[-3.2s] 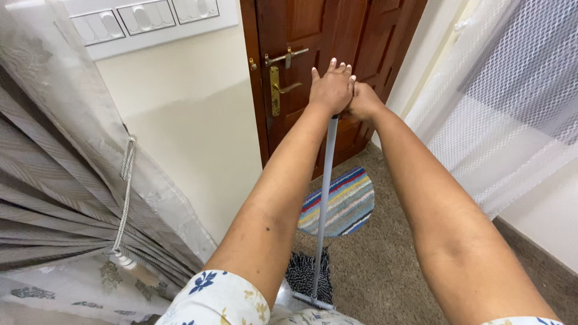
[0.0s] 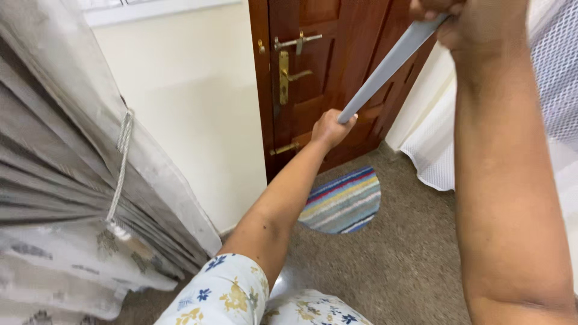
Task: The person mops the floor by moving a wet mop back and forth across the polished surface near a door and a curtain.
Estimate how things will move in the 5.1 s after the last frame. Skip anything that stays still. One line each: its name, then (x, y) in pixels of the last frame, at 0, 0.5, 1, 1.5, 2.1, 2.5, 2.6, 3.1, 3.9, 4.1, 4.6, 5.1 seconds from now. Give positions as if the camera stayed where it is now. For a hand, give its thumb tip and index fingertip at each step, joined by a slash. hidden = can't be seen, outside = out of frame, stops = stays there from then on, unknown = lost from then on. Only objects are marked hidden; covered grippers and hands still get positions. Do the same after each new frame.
string mop with grey handle: (347, 115) (337, 108) (351, 98) (370, 91) (349, 100) (343, 101) (343, 100) (345, 102) (341, 113) stops
left hand: (356, 117)/(349, 125) (345, 114)/(340, 121) (350, 109)/(346, 112) (366, 106)/(362, 107) (345, 116)/(339, 119) (342, 116)/(335, 119) (341, 115)/(335, 118) (340, 119)/(334, 120) (336, 131)/(329, 132) (336, 130)/(330, 133) (338, 125)/(332, 129) (337, 124)/(329, 124)
right hand: outside outside/(436, 12) outside outside/(449, 10) outside/(414, 24) (394, 9)/(405, 26) (391, 11)/(402, 26) (392, 4)/(404, 20) (378, 15)/(388, 34) (375, 25)/(386, 38) (372, 23)/(384, 36) (376, 19)/(383, 35)

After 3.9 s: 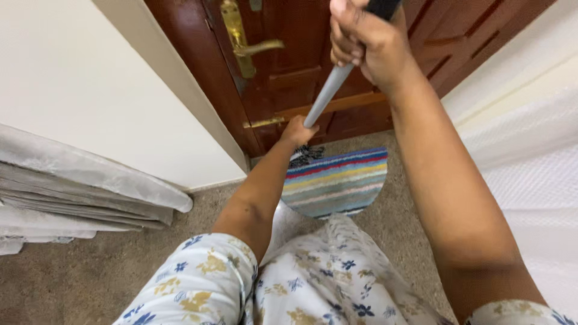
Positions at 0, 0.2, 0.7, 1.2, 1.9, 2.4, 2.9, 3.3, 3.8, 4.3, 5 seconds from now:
string mop with grey handle: (310, 121) (311, 121) (310, 119) (309, 118) (396, 112) (366, 120) (307, 120) (334, 120) (417, 123) (426, 117) (493, 126)
left hand: (319, 127)/(312, 125) (319, 126)/(313, 127) (320, 122)/(314, 125) (320, 120)/(313, 116) (399, 122)/(394, 120) (369, 128)/(366, 125) (314, 126)/(311, 126) (338, 124)/(337, 124) (410, 129)/(406, 128) (414, 119)/(408, 119) (471, 132)/(465, 133)
right hand: (343, 8)/(361, 43) (344, 21)/(361, 47) (343, 15)/(360, 40) (351, 9)/(362, 37) outside/(527, 51) (479, 23)/(476, 64) (408, 3)/(411, 49) (457, 13)/(452, 57) outside/(573, 95) outside outside

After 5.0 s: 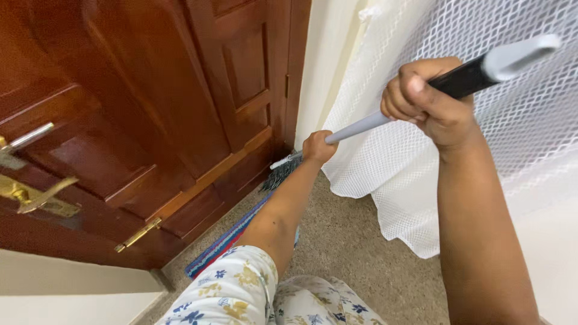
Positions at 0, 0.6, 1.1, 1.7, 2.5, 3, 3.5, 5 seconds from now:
string mop with grey handle: (331, 139) (378, 171) (361, 161) (350, 156) (376, 170) (347, 153) (371, 186) (412, 199)
left hand: (335, 139)/(333, 142) (383, 174)/(379, 178) (369, 165)/(365, 168) (348, 152)/(345, 154) (373, 166)/(370, 167) (342, 149)/(340, 148) (366, 181)/(363, 176) (402, 191)/(400, 188)
right hand: (413, 80)/(429, 112) (485, 121)/(496, 152) (431, 96)/(446, 130) (452, 127)/(466, 152) (463, 135)/(474, 161) (432, 143)/(441, 160) (437, 172)/(458, 194) (501, 193)/(522, 217)

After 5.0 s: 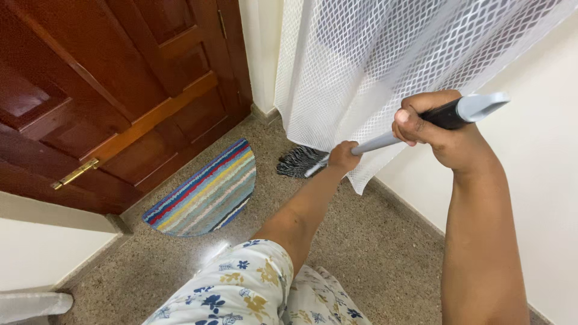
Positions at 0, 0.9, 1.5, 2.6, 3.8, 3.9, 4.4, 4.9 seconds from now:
string mop with grey handle: (358, 150) (315, 97) (348, 125) (302, 114) (337, 155) (351, 161) (416, 206) (354, 185)
left hand: (361, 152)/(360, 150) (322, 104)/(322, 101) (352, 130)/(351, 130) (318, 122)/(316, 120) (340, 152)/(339, 150) (351, 159)/(350, 156) (408, 201)/(407, 197) (362, 185)/(361, 179)
right hand: (396, 113)/(419, 140) (337, 56)/(354, 82) (386, 104)/(397, 127) (276, 68)/(301, 86) (377, 149)/(396, 166) (399, 162)/(417, 179) (498, 222)/(508, 244) (356, 173)/(385, 194)

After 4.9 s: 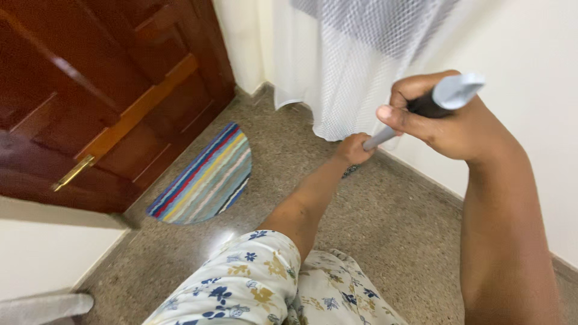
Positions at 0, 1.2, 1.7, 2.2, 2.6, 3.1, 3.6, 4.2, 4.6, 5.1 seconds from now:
string mop with grey handle: (369, 144) (303, 143) (385, 176) (418, 200) (333, 168) (254, 159) (281, 174) (382, 216) (378, 205) (340, 180)
left hand: (375, 149)/(374, 144) (311, 139)/(311, 139) (381, 168)/(380, 164) (410, 195)/(415, 188) (345, 161)/(343, 154) (269, 153)/(272, 144) (290, 164)/(289, 158) (373, 200)/(374, 191) (369, 189)/(369, 181) (333, 167)/(332, 163)
right hand: (378, 115)/(408, 131) (318, 101)/(357, 128) (461, 162)/(489, 195) (489, 181)/(514, 216) (316, 135)/(356, 160) (238, 118)/(270, 144) (307, 162)/(338, 185) (486, 242)/(509, 267) (447, 223)/(472, 243) (368, 197)/(406, 210)

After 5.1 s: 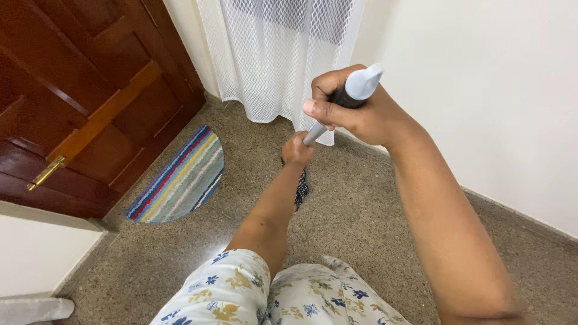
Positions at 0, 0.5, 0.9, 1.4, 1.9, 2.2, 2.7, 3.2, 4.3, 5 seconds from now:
string mop with grey handle: (309, 139) (353, 136) (431, 152) (454, 150) (371, 123) (340, 116) (362, 120) (439, 137) (374, 140) (309, 130)
left hand: (311, 141)/(311, 137) (347, 138)/(345, 135) (414, 155)/(412, 149) (442, 155)/(440, 151) (370, 125)/(365, 124) (336, 118)/(332, 118) (352, 118)/(347, 120) (419, 142)/(417, 140) (376, 140)/(369, 139) (310, 131)/(307, 130)
right hand: (303, 111)/(339, 123) (400, 114)/(422, 130) (553, 126)/(559, 151) (518, 105)/(539, 134) (389, 67)/(412, 87) (388, 53)/(404, 71) (448, 76)/(458, 97) (549, 94)/(563, 123) (380, 82)/(404, 100) (341, 64)/(366, 90)

